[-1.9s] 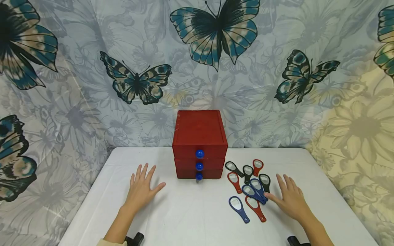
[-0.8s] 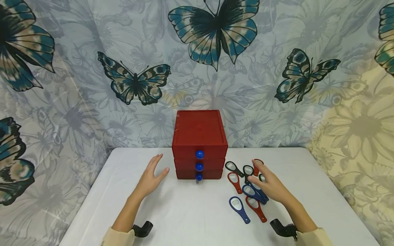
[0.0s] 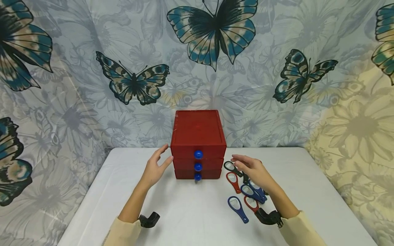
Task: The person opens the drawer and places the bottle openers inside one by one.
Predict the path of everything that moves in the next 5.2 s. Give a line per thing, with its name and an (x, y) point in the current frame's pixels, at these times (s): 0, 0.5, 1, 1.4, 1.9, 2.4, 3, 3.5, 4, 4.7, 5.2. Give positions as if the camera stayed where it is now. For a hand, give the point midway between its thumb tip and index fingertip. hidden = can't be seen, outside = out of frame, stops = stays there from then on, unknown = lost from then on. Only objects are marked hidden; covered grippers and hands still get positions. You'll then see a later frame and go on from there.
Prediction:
red top drawer with blue knob: (198, 152) (198, 152) (198, 152) (198, 152) (199, 153) (199, 159) (199, 168) (200, 171) stops
left hand: (175, 151) (176, 142) (178, 139) stops
right hand: (239, 160) (222, 160) (207, 160) (202, 157) (201, 158) (202, 169) (203, 185) (202, 191) (209, 196) (254, 180) (272, 176)

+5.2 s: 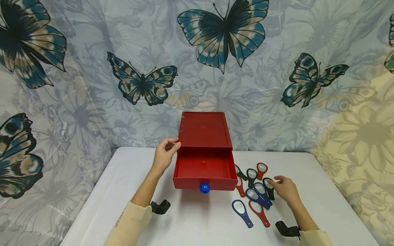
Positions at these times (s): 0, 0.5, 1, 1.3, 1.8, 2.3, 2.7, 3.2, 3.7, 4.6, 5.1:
dark green bottle opener: (269, 187) (269, 186) (272, 185) (272, 185) (271, 183) (272, 173) (265, 160) (239, 147) (204, 155) (192, 172) (191, 172)
right hand: (278, 181) (278, 190) (281, 192) (280, 193) (279, 188) (280, 177) (274, 162) (247, 152) (214, 159) (198, 173) (219, 156)

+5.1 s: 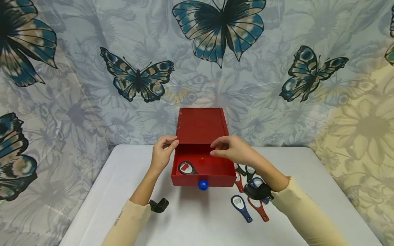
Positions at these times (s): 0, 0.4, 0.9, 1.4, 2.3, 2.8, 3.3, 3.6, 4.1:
red bottle opener: (260, 167) (260, 167) (260, 167) (258, 169) (262, 166) (264, 165) (263, 145) (258, 136) (242, 130)
right hand: (217, 153) (250, 145) (266, 156) (264, 164) (272, 169) (271, 171) (269, 148) (266, 139) (249, 134)

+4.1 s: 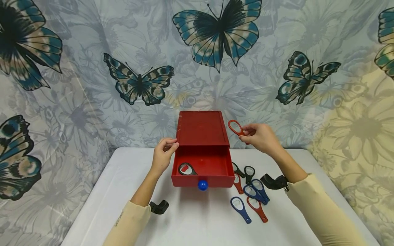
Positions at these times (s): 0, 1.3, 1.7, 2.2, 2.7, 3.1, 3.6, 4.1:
red bottle opener: (239, 131) (200, 161) (201, 165) stops
right hand: (247, 135) (208, 164) (209, 170) (218, 159) (244, 158) (258, 171) (269, 186) (269, 191)

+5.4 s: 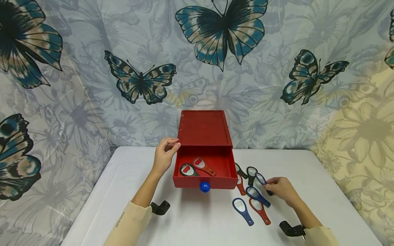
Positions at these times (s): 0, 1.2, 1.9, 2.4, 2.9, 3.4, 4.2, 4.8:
blue bottle opener: (263, 182) (256, 151) (236, 142) (215, 153) (212, 159) stops
right hand: (271, 187) (264, 154) (244, 147) (225, 157) (219, 163) (220, 164) (223, 166) (219, 163)

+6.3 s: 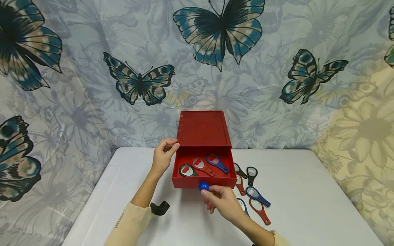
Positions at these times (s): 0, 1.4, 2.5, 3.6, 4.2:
red top drawer with blue knob: (204, 172) (204, 152) stops
red middle drawer with blue knob: hidden (201, 165) (202, 167) (203, 181) (203, 181)
right hand: (206, 195) (206, 160) (206, 174) (205, 201) (230, 214)

